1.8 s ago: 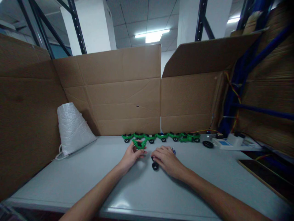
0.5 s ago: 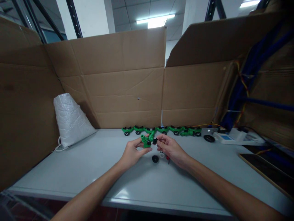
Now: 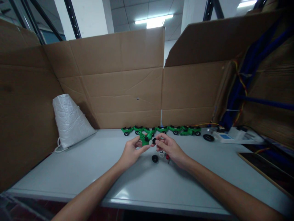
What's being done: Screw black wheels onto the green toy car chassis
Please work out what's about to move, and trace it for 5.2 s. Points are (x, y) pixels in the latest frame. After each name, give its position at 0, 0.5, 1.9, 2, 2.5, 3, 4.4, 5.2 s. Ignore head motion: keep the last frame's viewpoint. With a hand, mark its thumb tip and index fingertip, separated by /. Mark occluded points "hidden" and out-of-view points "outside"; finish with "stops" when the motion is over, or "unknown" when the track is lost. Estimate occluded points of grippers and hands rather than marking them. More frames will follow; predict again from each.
small black plastic part: (154, 141) (153, 142) (150, 147) stops
right hand: (156, 141)/(156, 141) (157, 142)/(154, 143) (152, 147)/(152, 143) (152, 147)/(152, 144) (152, 147)/(155, 147) (152, 148)/(156, 148) (153, 146)/(155, 146) (153, 145)/(153, 145)

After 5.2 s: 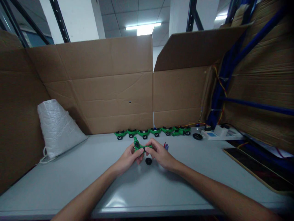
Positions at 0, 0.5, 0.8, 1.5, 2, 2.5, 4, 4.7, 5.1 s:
green toy chassis: (140, 147) (139, 147) (139, 146) (139, 146) (139, 152) stops
left hand: (144, 150)/(142, 151) (145, 150)/(143, 149) (145, 150)/(142, 149) (142, 147)/(140, 148) (136, 141)/(141, 147) (136, 142)/(136, 146) (134, 148)/(133, 151) (132, 146)/(132, 150) (135, 144)/(135, 147)
right hand: (146, 148)/(147, 149) (146, 149)/(148, 150) (145, 149)/(147, 150) (146, 147)/(145, 147) (147, 147)/(146, 148) (149, 149)/(147, 150) (153, 147)/(150, 144) (160, 139)/(158, 139) (160, 140)/(159, 142)

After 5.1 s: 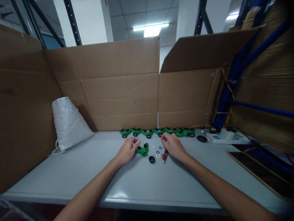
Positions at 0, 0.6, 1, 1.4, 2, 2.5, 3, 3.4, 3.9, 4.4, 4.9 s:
green toy chassis: (143, 150) (143, 150) (143, 150) (143, 150) (143, 150) (143, 150) (143, 150) (145, 151) (148, 151) (150, 154) (150, 155)
red screwdriver: (164, 155) (164, 155) (164, 153) (166, 154) (162, 151) (162, 150) (162, 150) (162, 149) (157, 144) hidden hidden
left hand: (140, 143)/(139, 145) (136, 139)/(135, 143) (139, 143)/(138, 144) (137, 140)/(136, 143) (135, 139)/(135, 142) (137, 141)/(136, 144) (138, 142)/(137, 147) (143, 147)/(141, 147) (145, 154)/(145, 150) (148, 157)/(147, 153) (149, 158)/(147, 155)
right hand: (163, 140)/(162, 142) (159, 148)/(162, 150) (163, 153)/(164, 154) (166, 153)/(165, 154) (163, 156)/(162, 156) (160, 150)/(162, 153) (157, 147)/(157, 150) (158, 140)/(158, 142) (155, 145)/(153, 146) (152, 148)/(151, 150) (150, 150)/(149, 153)

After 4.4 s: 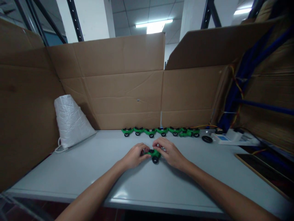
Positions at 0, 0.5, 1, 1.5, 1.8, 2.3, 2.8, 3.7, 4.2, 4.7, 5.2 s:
green toy chassis: (153, 153) (153, 154) (153, 155) (153, 155) (153, 155) (152, 154) (150, 149) stops
red screwdriver: hidden hidden hidden hidden hidden hidden (163, 145) hidden hidden (164, 149) (169, 151)
left hand: (151, 156)/(150, 152) (152, 157)/(150, 154) (152, 157)/(149, 155) (152, 157)/(149, 156) (152, 157)/(149, 155) (151, 157)/(148, 155) (148, 154)/(147, 150) (145, 151)/(146, 146) (146, 151)/(146, 147) (147, 152)/(145, 149) (147, 152)/(146, 150)
right hand: (155, 147)/(154, 149) (153, 149)/(152, 152) (153, 150)/(153, 152) (152, 150)/(152, 151) (152, 150)/(153, 151) (152, 151)/(152, 151) (163, 140)/(163, 142) (164, 149)/(163, 152) (163, 150)/(163, 153) (165, 148)/(165, 150) (169, 143)/(169, 145)

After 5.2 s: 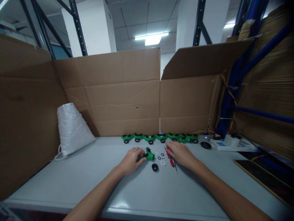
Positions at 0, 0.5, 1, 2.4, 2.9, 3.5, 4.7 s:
purple-handled screwdriver: (175, 165) (173, 162) (168, 138) (147, 137) (146, 138) (145, 138) (144, 140)
right hand: (169, 150)/(169, 151) (170, 151)/(171, 148) (166, 136)/(165, 136) (147, 140)/(145, 136) (147, 141)/(145, 136) (146, 140)/(144, 136) (144, 141)/(144, 140)

